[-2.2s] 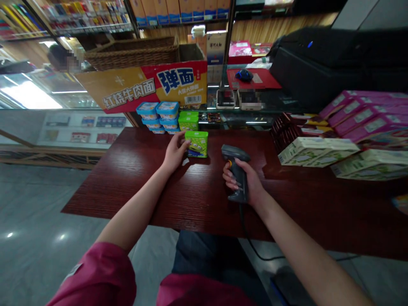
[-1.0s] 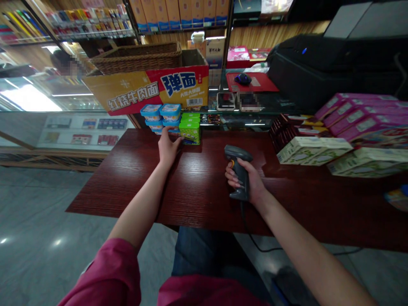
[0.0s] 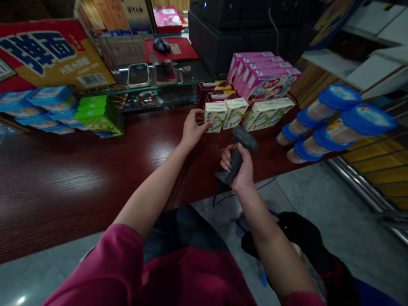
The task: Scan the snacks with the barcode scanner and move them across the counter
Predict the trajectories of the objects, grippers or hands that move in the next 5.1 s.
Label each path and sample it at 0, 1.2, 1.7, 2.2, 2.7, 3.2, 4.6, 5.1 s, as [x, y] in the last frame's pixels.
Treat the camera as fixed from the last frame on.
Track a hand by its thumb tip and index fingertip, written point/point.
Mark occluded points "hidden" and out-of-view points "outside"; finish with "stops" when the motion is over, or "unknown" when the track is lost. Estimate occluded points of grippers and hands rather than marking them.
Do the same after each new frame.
dark gray barcode scanner: [237, 155] [144, 169] [145, 169] [145, 169] [143, 172] stops
white and green milk carton: [215, 117] [98, 146] [80, 152] [100, 153] [100, 146] [78, 144] [62, 137] [70, 131]
left hand: [212, 123]/[205, 114] [88, 147]/[99, 141] [89, 149]/[66, 136] [103, 167]/[103, 142] [105, 146]/[95, 145] [88, 146]/[70, 145] [65, 144]/[54, 138] [77, 142]/[63, 134]
right hand: [235, 142]/[233, 149] [133, 160]/[137, 169] [135, 161]/[137, 169] [136, 162]/[138, 169] [132, 165]/[134, 174] stops

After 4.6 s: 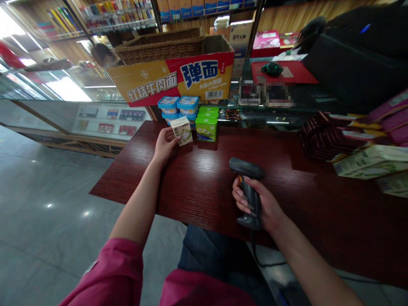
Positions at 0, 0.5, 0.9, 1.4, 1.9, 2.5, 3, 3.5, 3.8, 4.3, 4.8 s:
dark gray barcode scanner: [249, 190] [248, 189] [252, 189] [386, 226] outside [384, 226] [330, 210] [261, 190] [261, 192] [258, 193] [258, 190]
white and green milk carton: [370, 162] [370, 162] [370, 162] [370, 162] [379, 162] [314, 185] [271, 166] [214, 147] [230, 150] [227, 149] [225, 148]
left hand: [182, 137]/[176, 130] [186, 137]/[180, 129] [185, 138]/[174, 124] [305, 181]/[324, 165] [347, 174]/[345, 161] [290, 191]/[298, 175] [269, 170]/[267, 162] [212, 141]/[224, 141] [221, 142]/[231, 141] [230, 145]/[220, 133] [228, 144]/[217, 133]
right hand: [244, 179]/[238, 187] [243, 179]/[238, 186] [248, 179]/[243, 185] [386, 207]/[371, 210] outside [378, 207]/[372, 213] [327, 192]/[326, 200] [257, 180]/[250, 185] [258, 183]/[250, 188] [253, 185]/[247, 190] [251, 178]/[248, 185]

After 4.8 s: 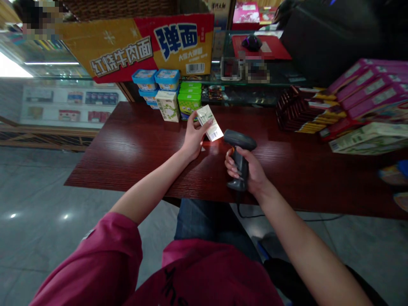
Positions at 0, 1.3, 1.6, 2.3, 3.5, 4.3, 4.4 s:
dark gray barcode scanner: [240, 157] [242, 128] [243, 127] [330, 170] [379, 183] [255, 163] [256, 163]
white and green milk carton: [209, 123] [146, 109] [148, 105] stops
white and green milk carton: [358, 139] [358, 139] [358, 139] [358, 139] [308, 142] [209, 122] [212, 121]
left hand: [212, 119]/[200, 109] [149, 118]/[143, 105] [149, 115]/[146, 109] [234, 149]/[237, 137] [314, 140]/[307, 129] [206, 111]/[210, 114] [208, 112]/[211, 116]
right hand: [234, 148]/[232, 154] [241, 116]/[239, 122] [241, 115]/[240, 123] [337, 154]/[321, 159] [395, 175]/[384, 176] [252, 154]/[246, 161] [253, 154]/[245, 161]

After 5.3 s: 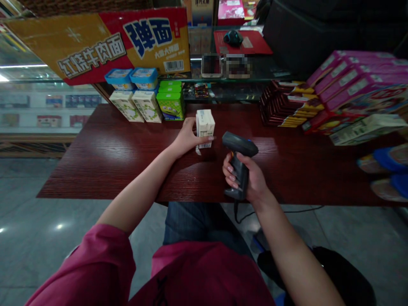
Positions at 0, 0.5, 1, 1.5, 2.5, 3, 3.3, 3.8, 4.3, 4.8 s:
dark gray barcode scanner: [239, 163] [234, 162] [233, 162] [237, 163] [235, 165] [233, 165] [237, 165] [329, 169] [371, 180] [372, 179]
white and green milk carton: [205, 128] [201, 121] [201, 122] [195, 129] [146, 126] [147, 115] stops
left hand: [214, 139]/[203, 122] [211, 117]/[198, 120] [208, 117]/[197, 119] [203, 137]/[194, 117] [146, 131]/[140, 120] [139, 125]/[132, 117] [141, 126]/[127, 120] [240, 156]/[247, 144] [341, 141]/[353, 121] [359, 136]/[351, 125]
right hand: [236, 155]/[229, 161] [229, 155]/[223, 162] [228, 153]/[223, 162] [232, 153]/[226, 160] [230, 156]/[226, 160] [228, 156]/[225, 161] [232, 155]/[227, 160] [333, 156]/[319, 159] [381, 170]/[364, 170] [385, 171]/[367, 171]

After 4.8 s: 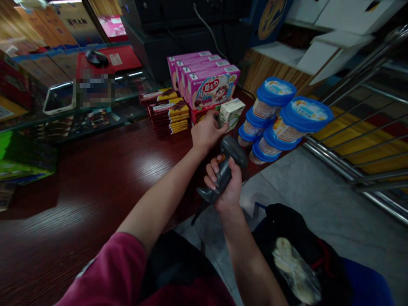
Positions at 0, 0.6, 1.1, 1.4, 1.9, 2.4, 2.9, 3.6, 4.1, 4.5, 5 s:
dark gray barcode scanner: [225, 167] [211, 169] [97, 204] [74, 219] [75, 224] [65, 233] [68, 234] [76, 229] [74, 230] [71, 230] [76, 228]
white and green milk carton: [231, 114] [125, 164] [66, 185] [36, 185] [28, 190] [60, 184] [41, 186] [4, 215] outside outside outside
left hand: [226, 123]/[219, 115] [115, 174]/[110, 160] [55, 205]/[45, 177] [7, 193]/[43, 186] [29, 204]/[4, 180] [54, 191]/[48, 178] [15, 187]/[39, 181] outside/[2, 191] outside outside outside
right hand: [228, 157]/[221, 161] [210, 159]/[209, 163] [86, 196]/[91, 201] [64, 212]/[73, 215] [65, 217]/[70, 221] [48, 231]/[63, 233] [48, 229]/[64, 234] [57, 223]/[72, 225] [56, 224]/[70, 226] [51, 228]/[72, 225] [59, 222]/[73, 224]

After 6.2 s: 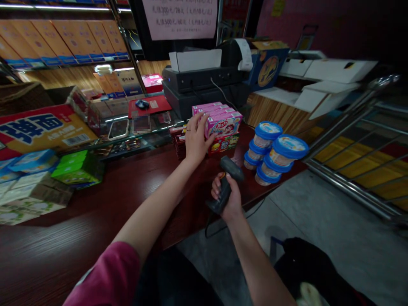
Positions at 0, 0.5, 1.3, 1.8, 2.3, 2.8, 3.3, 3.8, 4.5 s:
dark gray barcode scanner: [226, 184] [227, 185] [137, 202] [146, 194] [147, 195] [148, 194] [141, 200] [143, 199] [202, 185]
pink snack box: [224, 125] [228, 131] [121, 175] [123, 176] [116, 177] [109, 192] [17, 230] [9, 226] outside
left hand: [215, 134]/[210, 117] [210, 137]/[214, 127] [100, 190]/[98, 181] [104, 189]/[103, 181] [104, 188]/[97, 177] [93, 203]/[87, 193] outside outside [154, 208]/[159, 195]
right hand: [224, 174]/[221, 177] [227, 174]/[224, 177] [124, 198]/[133, 202] [137, 187]/[143, 193] [138, 186]/[143, 193] [140, 185]/[143, 192] [131, 192]/[138, 195] [134, 191]/[140, 194] [198, 175]/[197, 180]

